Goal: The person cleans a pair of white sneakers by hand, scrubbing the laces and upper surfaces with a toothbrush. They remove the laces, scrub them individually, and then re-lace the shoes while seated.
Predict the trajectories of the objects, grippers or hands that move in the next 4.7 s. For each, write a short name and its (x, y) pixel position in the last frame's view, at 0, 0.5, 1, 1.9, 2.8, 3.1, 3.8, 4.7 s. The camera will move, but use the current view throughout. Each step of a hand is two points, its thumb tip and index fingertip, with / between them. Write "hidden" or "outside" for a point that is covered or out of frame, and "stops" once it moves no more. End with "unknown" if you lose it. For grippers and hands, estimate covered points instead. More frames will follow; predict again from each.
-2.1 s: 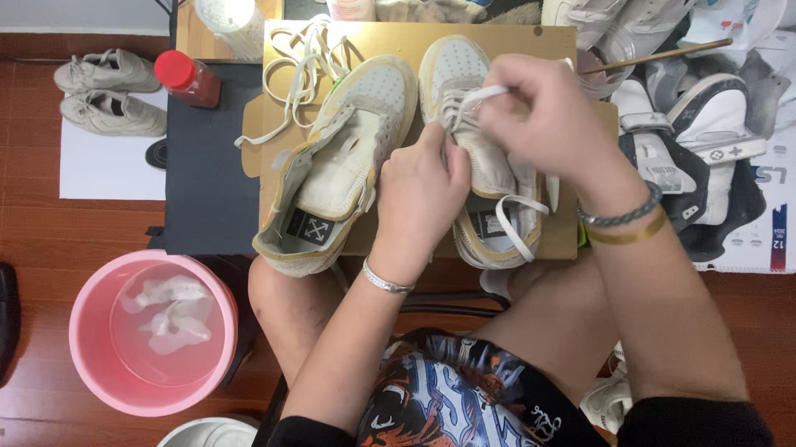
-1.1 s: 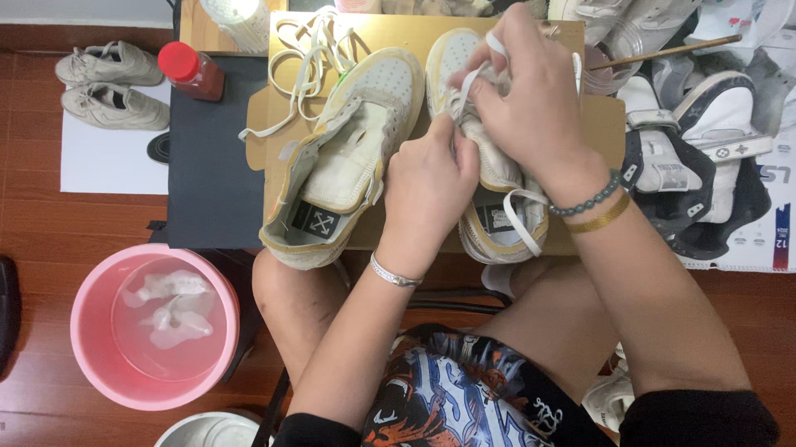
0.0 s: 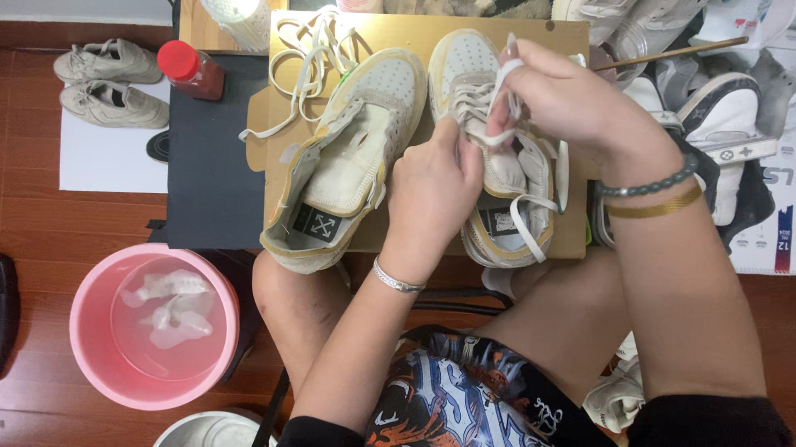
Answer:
white flat shoelace: (485, 109) (497, 90) (484, 98) (485, 99) (481, 100) (479, 101) (477, 116) (510, 113)
right hand: (506, 79)/(489, 89) (549, 40)/(546, 34) (508, 51)/(517, 50) (522, 41)/(517, 52) (492, 54)/(492, 52) (491, 64)/(494, 66) (494, 135)/(500, 126) (569, 97)/(580, 101)

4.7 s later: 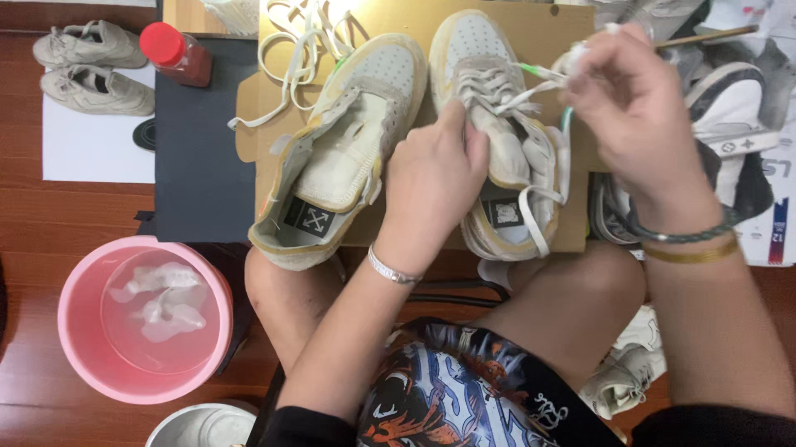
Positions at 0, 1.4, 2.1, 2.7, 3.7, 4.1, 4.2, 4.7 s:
white flat shoelace: (507, 97) (485, 154) (490, 158) (501, 132) (479, 159) (486, 145) (486, 144) (500, 141)
left hand: (469, 126)/(456, 124) (478, 125)/(485, 94) (480, 109)/(492, 87) (481, 87)/(506, 63) (467, 103)/(474, 98) (471, 112)/(477, 105) (474, 113)/(476, 108) (483, 125)/(457, 119)
right hand: (570, 80)/(581, 83) (501, 165)/(518, 138) (514, 134)/(534, 72) (529, 133)/(547, 90) (518, 131)/(523, 111) (525, 123)/(535, 107) (529, 123)/(538, 110) (544, 124)/(554, 112)

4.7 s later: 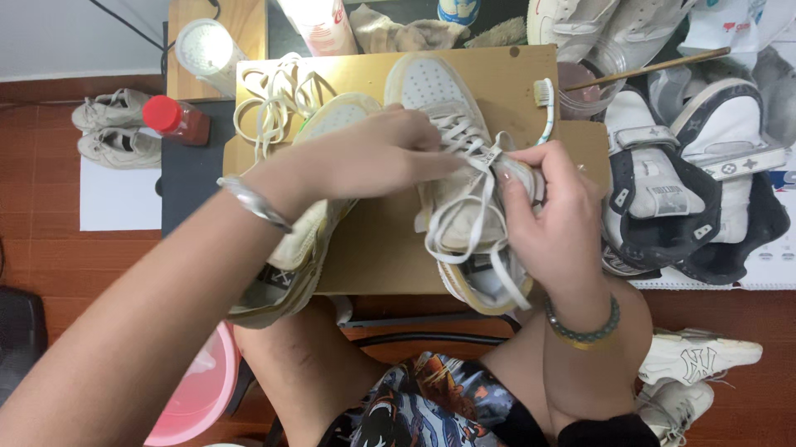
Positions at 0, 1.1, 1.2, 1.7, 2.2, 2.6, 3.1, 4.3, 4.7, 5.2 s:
white sneaker with yellowed trim and green tag: (463, 181) (483, 176) (478, 176) (476, 164) (460, 176) (467, 175) (480, 172) (468, 179) (467, 174) (464, 175)
white flat shoelace: (468, 189) (485, 183) (480, 176) (466, 154) (446, 152) (465, 176) (440, 152) (459, 154) (467, 180) (464, 184)
left hand: (447, 176)/(426, 168) (466, 167)/(452, 139) (463, 164)/(450, 149) (372, 86)/(366, 105) (256, 79)/(271, 100) (465, 156)/(427, 150) (275, 86)/(263, 124) (422, 49)/(421, 37) (467, 130)/(446, 123) (453, 150)/(440, 145)
right hand: (507, 173)/(516, 162) (515, 169)/(523, 163) (512, 172)/(522, 165) (525, 162)/(534, 160) (517, 172)/(538, 164) (497, 176)/(513, 170) (537, 163)/(558, 161) (494, 180)/(510, 169) (487, 146)/(505, 143) (486, 150)/(496, 124)

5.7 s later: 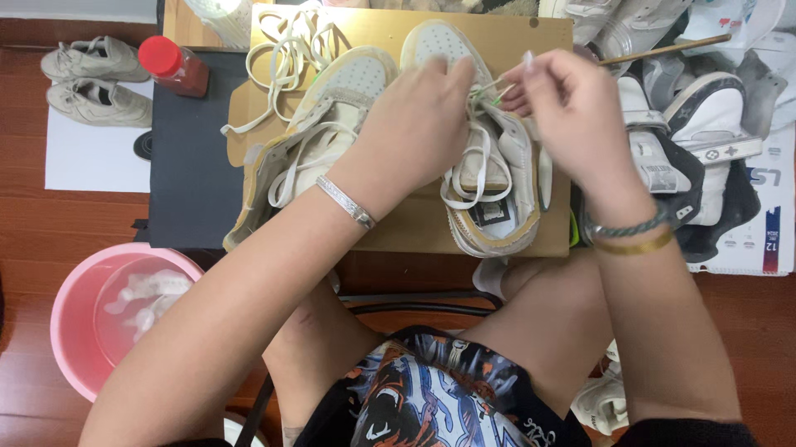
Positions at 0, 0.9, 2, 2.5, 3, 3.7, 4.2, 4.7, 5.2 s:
white sneaker with yellowed trim and green tag: (475, 139) (472, 146) (471, 151) (474, 144) (484, 137) (472, 155) (472, 168) (469, 199) (478, 220)
white flat shoelace: (478, 155) (476, 176) (476, 176) (476, 176) (486, 154) (463, 129) (471, 125) (484, 152) (470, 190)
left hand: (460, 109)/(461, 83) (465, 118)/(482, 99) (455, 128)/(467, 115) (486, 132)/(480, 119) (475, 137)/(492, 128) (457, 144)/(441, 98) (450, 140)/(443, 126) (462, 230)/(467, 198) (459, 239)/(442, 221)
right hand: (518, 80)/(511, 80) (495, 98)/(492, 91) (501, 147)/(529, 106) (519, 108)/(522, 111) (531, 103)/(535, 108) (473, 135)/(466, 109) (476, 139)/(488, 121) (477, 132)/(473, 147) (496, 219)/(498, 192)

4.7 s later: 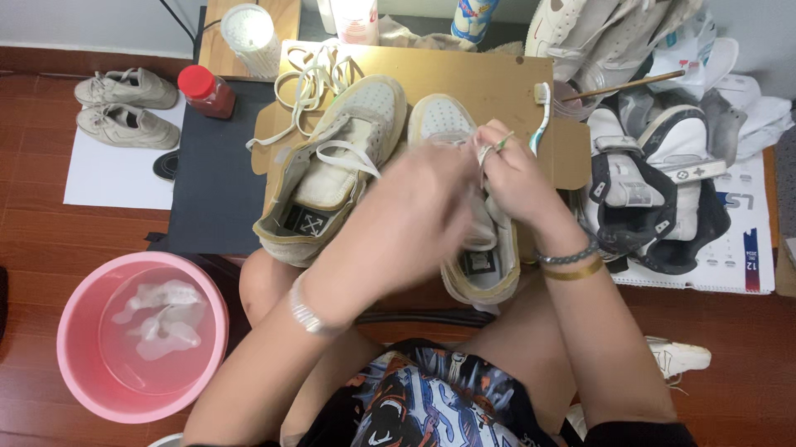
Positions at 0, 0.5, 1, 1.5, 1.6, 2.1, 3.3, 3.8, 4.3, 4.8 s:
white sneaker with yellowed trim and green tag: (466, 199) (474, 207) (465, 332) (471, 326) (469, 326) (453, 325) (465, 333) (458, 336) stops
white flat shoelace: (479, 151) (467, 183) (460, 311) (460, 317) (458, 316) (445, 333) (456, 375) (449, 372) (441, 366) (434, 360)
left hand: (460, 204)/(464, 177) (458, 223)/(443, 208) (445, 364)/(434, 360) (438, 369)/(431, 360) (438, 373)/(432, 357) (441, 381)/(424, 357) (384, 446)/(373, 441) outside outside/(408, 446) (384, 390)/(374, 406)
right hand: (473, 141)/(471, 154) (490, 209)/(491, 185) (479, 354)/(472, 328) (486, 383)/(465, 337) (493, 369)/(466, 336) (457, 355)/(459, 344) (488, 347)/(504, 346) (477, 342)/(492, 339) (474, 333)/(488, 333) (490, 347)/(505, 339)

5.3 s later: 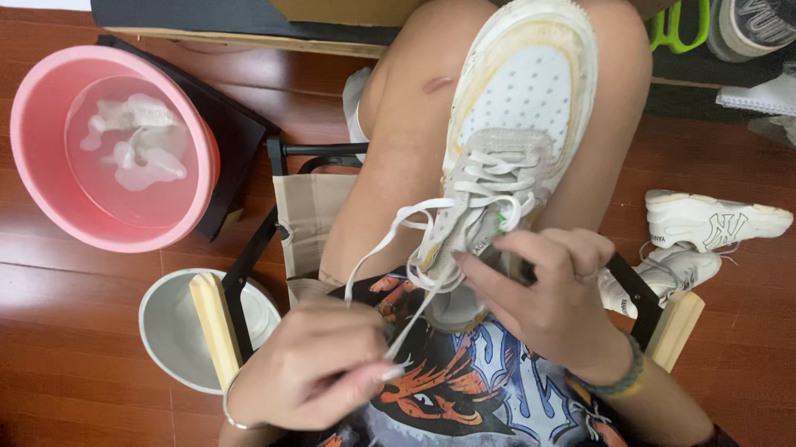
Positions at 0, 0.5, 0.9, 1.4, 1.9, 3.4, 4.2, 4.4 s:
white sneaker with yellowed trim and green tag: (504, 171) (498, 165) (498, 165) (495, 190) (511, 183) (488, 183) stops
white flat shoelace: (445, 223) (445, 229) (475, 232) (459, 252) (499, 231) (467, 239) (480, 247) (474, 243)
left hand: (390, 372)/(365, 371) (359, 311)/(367, 313) outside/(413, 440) outside/(328, 425) (483, 301)/(463, 270) (457, 316)/(430, 285) (453, 277)/(435, 278) (457, 281)/(436, 280)
right hand: (470, 286)/(461, 263) outside/(596, 443) (550, 354)/(550, 294) (521, 260)/(529, 252) (546, 277)/(550, 265) (487, 271)/(499, 238) (609, 309)/(614, 299) (490, 295)/(505, 260)

